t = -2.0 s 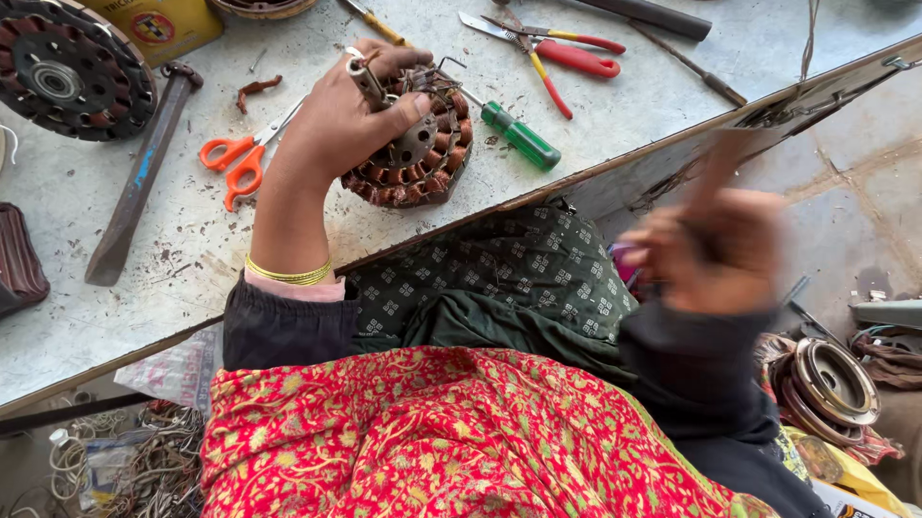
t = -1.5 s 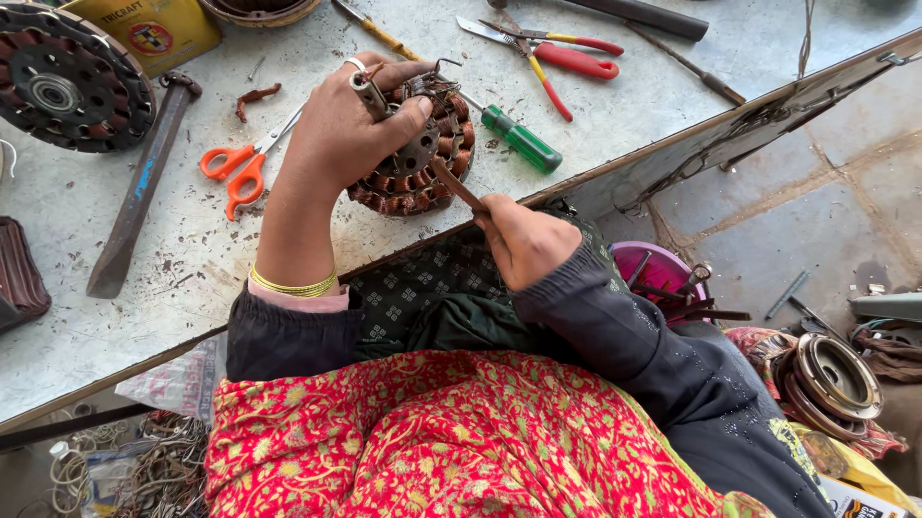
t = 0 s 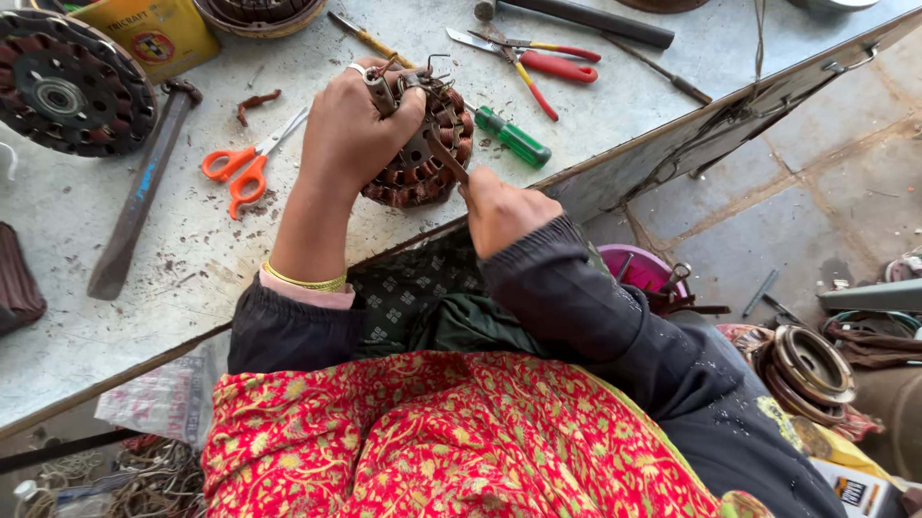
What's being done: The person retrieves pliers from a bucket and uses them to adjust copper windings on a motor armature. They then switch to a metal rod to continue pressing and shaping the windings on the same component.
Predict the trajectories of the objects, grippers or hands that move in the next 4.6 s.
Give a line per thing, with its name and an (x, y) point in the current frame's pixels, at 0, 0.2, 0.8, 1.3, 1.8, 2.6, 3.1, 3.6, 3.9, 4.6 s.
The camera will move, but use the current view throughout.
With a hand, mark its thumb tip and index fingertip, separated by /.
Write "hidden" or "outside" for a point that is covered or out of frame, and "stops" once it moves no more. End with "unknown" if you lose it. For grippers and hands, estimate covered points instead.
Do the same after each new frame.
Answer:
flat rusty metal strip: (454, 165) (455, 176) (477, 210) (480, 176) (453, 159) (468, 189) (469, 184) (456, 186) (464, 202) (456, 191)
left hand: (418, 98)/(397, 83) (418, 104)/(403, 91) (412, 100)/(394, 87) (413, 95)/(394, 108) (418, 91)/(396, 75) (418, 92)/(409, 80) (419, 90)/(410, 88) (412, 91)/(412, 86) (415, 97)/(416, 81) (419, 98)/(417, 78)
right hand: (471, 194)/(482, 194) (473, 206)/(484, 202) (492, 229)/(503, 225) (491, 204)/(511, 208) (475, 190)/(483, 184) (475, 215)/(490, 214) (487, 210)/(500, 211) (466, 213)/(466, 235) (491, 234)/(491, 221) (481, 215)/(485, 212)

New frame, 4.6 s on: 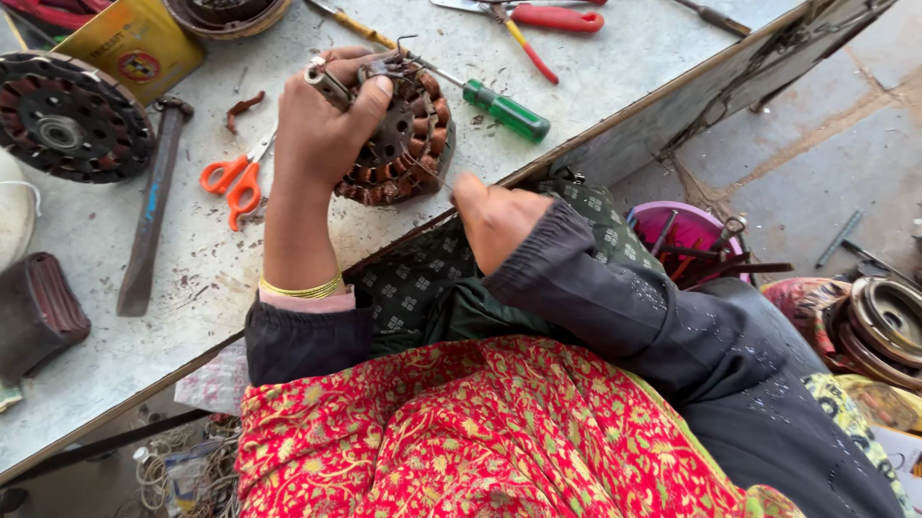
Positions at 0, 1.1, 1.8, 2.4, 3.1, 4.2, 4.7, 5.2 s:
flat rusty metal strip: (439, 181) (436, 173) (484, 131) (648, 109) (483, 96) hidden hidden outside
copper-wound motor armature with shaft: (385, 135) (379, 128) (385, 131) (383, 131) (387, 136) (370, 146) (372, 119) (352, 110)
left hand: (383, 86)/(383, 62) (378, 83)/(381, 59) (404, 88)/(357, 45) (402, 92)/(379, 57) (415, 107)/(372, 68) (397, 104)/(368, 78) (398, 76)/(360, 55) (382, 78)/(346, 35)
right hand: (469, 205)/(473, 201) (449, 198)/(464, 198) (500, 162)/(498, 139) (621, 133)/(631, 107) (477, 132)/(469, 120) outside unknown

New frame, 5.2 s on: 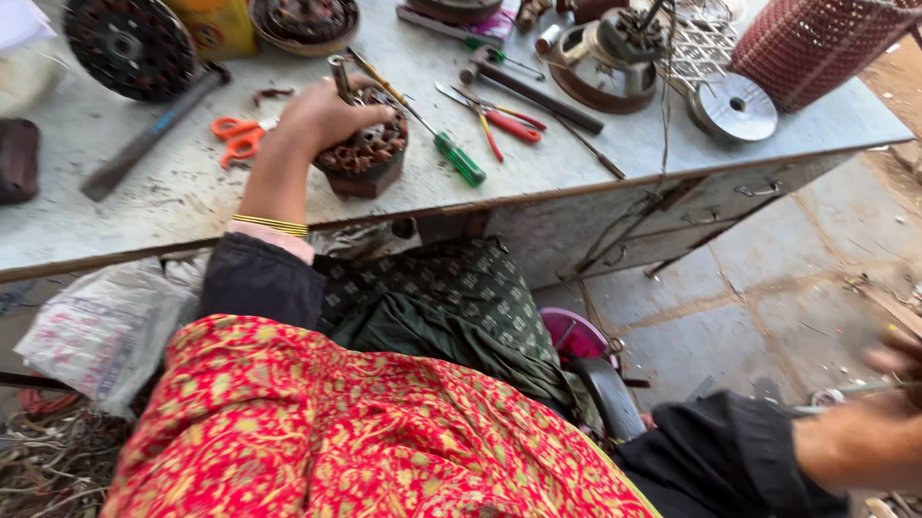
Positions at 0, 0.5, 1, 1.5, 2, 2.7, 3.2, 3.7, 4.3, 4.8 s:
flat rusty metal strip: (896, 311) (677, 204) (671, 192) (459, 214) (396, 144) (407, 161) (423, 178) (411, 160) (430, 143) (430, 154)
copper-wound motor armature with shaft: (357, 134) (347, 132) (343, 135) (366, 140) (373, 144) (373, 144) (360, 136) (373, 138) (382, 135) (380, 132)
left hand: (389, 120)/(374, 88) (375, 115)/(361, 85) (378, 111)/(360, 82) (394, 112)/(375, 87) (374, 81)/(363, 109) (373, 80)/(360, 100) (366, 79)/(361, 106) (390, 109)/(373, 92) (401, 98)/(391, 95) (393, 99)/(392, 94)
right hand: outside/(902, 316) (683, 242)/(714, 213) (674, 221)/(672, 190) (468, 236)/(462, 226) (405, 167)/(407, 164) (420, 196)/(426, 191) (433, 204)/(434, 206) (419, 184)/(426, 188) (435, 168)/(439, 173) (434, 180)/(439, 178)

